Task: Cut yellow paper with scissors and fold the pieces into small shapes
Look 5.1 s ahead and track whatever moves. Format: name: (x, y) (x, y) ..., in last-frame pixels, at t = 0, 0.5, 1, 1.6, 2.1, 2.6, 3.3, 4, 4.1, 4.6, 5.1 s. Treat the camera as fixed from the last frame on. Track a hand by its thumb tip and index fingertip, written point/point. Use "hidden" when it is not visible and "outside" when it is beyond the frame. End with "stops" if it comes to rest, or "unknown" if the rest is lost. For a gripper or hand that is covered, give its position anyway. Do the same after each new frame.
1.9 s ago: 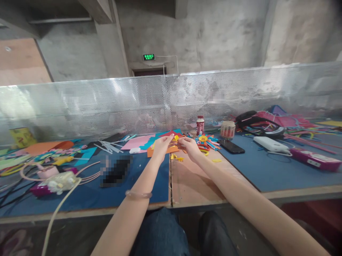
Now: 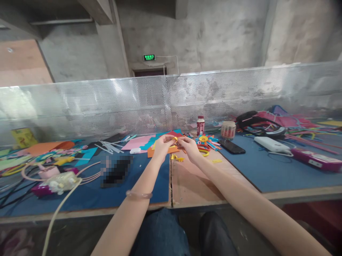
right hand: (178, 140)/(177, 141) (179, 138)/(177, 139) (180, 136)/(178, 141) (179, 137)/(179, 141) (180, 137)/(179, 141) (180, 137)/(178, 140) (182, 138)/(180, 139) (181, 140)/(177, 139) (181, 140)/(177, 138) (180, 142)/(177, 142) (177, 147)/(176, 146)

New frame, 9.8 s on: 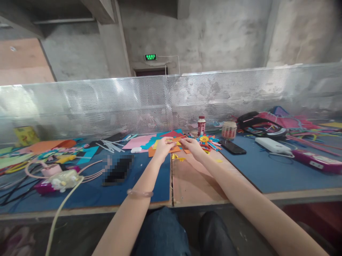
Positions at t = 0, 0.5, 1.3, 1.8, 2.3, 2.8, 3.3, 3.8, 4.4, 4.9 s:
left hand: (178, 143)/(174, 139) (177, 141)/(177, 139) (177, 142)/(177, 140) (178, 143)/(177, 140) (179, 143)/(178, 140) (178, 142)/(178, 139) (179, 145)/(179, 144) (179, 144)/(179, 145) (174, 141)/(175, 140) (181, 143)/(183, 142)

